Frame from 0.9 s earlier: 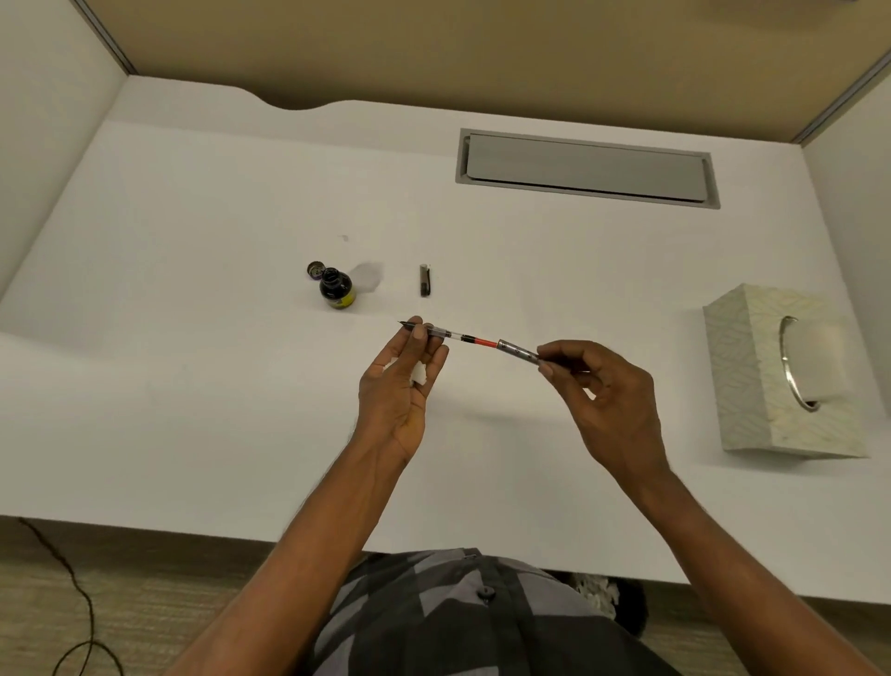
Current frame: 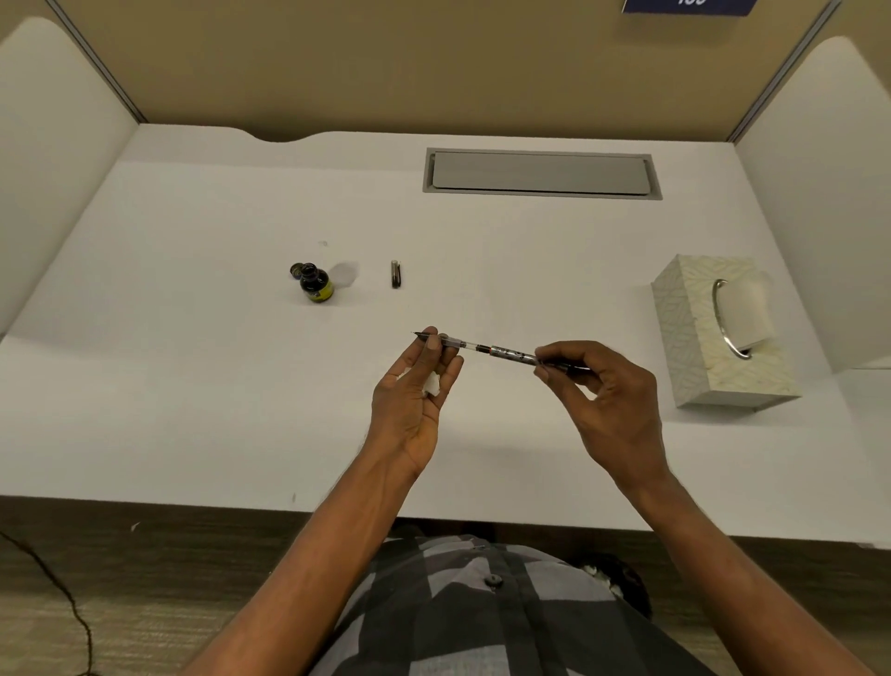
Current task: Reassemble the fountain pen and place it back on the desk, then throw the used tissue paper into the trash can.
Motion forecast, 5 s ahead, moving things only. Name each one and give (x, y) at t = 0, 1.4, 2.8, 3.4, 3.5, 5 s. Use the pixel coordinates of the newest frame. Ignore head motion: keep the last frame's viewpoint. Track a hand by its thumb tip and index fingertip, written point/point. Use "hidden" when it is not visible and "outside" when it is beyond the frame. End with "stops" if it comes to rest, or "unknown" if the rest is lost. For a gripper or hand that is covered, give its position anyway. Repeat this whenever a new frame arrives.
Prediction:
fountain pen: (498, 353) (503, 348) (500, 351) (500, 349) (497, 350) (453, 296)
crumpled white tissue: (432, 383) (455, 380) (455, 382) (455, 380) (455, 381) (424, 311)
left hand: (438, 347)/(443, 335) (463, 346)/(463, 333) (460, 348)/(462, 338) (461, 347)/(463, 338) (458, 346)/(462, 338) (443, 308)/(447, 296)
right hand: (543, 373)/(543, 352) (550, 349)/(541, 366) (533, 351)/(528, 365) (526, 358)/(527, 349) (524, 358)/(524, 354) (454, 304)/(450, 292)

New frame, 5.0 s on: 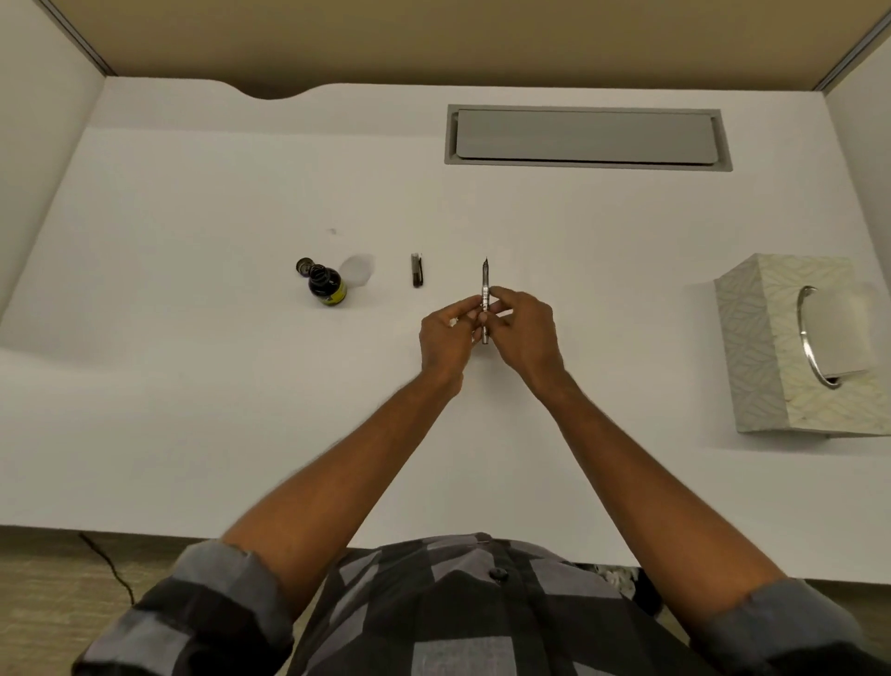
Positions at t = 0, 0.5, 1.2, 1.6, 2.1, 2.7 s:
crumpled white tissue: (454, 322) (463, 334) (477, 353) (589, 473) outside outside
left hand: (476, 320)/(479, 303) (467, 309)/(482, 292) (469, 321)/(491, 320) (590, 461)/(605, 456) outside outside
right hand: (489, 316)/(483, 299) (483, 304)/(483, 304) (485, 377)/(484, 338) (588, 478)/(589, 456) outside outside

